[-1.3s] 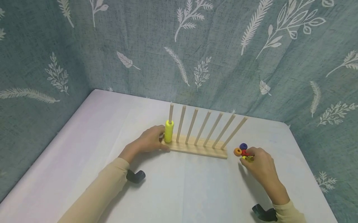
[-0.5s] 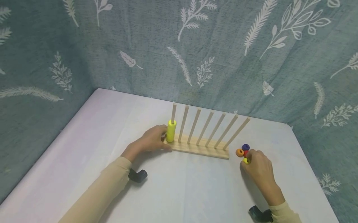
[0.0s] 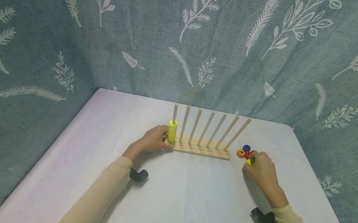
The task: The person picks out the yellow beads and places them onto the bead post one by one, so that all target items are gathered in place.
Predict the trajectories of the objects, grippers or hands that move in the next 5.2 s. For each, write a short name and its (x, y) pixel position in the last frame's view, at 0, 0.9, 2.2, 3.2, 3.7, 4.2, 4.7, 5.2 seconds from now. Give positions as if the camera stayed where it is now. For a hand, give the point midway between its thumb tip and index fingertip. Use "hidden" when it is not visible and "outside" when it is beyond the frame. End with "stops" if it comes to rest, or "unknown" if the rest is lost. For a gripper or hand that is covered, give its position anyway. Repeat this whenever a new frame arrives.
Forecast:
yellow bead: (249, 162) (255, 152) (259, 132) (237, 114) (221, 109) (200, 104) (184, 102) (177, 104)
right hand: (243, 162) (248, 152) (250, 133) (226, 117) (211, 112) (191, 106) (173, 104) (167, 105)

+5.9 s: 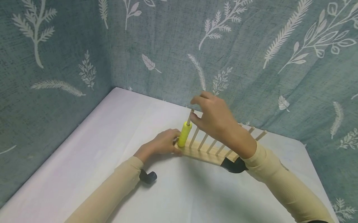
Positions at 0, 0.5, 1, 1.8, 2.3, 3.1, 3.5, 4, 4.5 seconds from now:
yellow bead: (268, 175) (268, 175) (268, 175) (268, 175) (268, 173) (270, 175) (271, 176) (271, 179) (281, 175)
right hand: (188, 109) (207, 108) (253, 117) (266, 164) (259, 171) (259, 171) (259, 174) (258, 177) (265, 172)

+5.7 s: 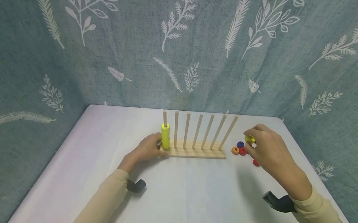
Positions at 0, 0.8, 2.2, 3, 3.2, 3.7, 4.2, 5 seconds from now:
yellow bead: (250, 139) (232, 131) (193, 122) (171, 116) (167, 115) (161, 112) (159, 111) (162, 122)
right hand: (240, 140) (224, 131) (187, 123) (169, 117) (166, 115) (160, 113) (158, 111) (162, 109)

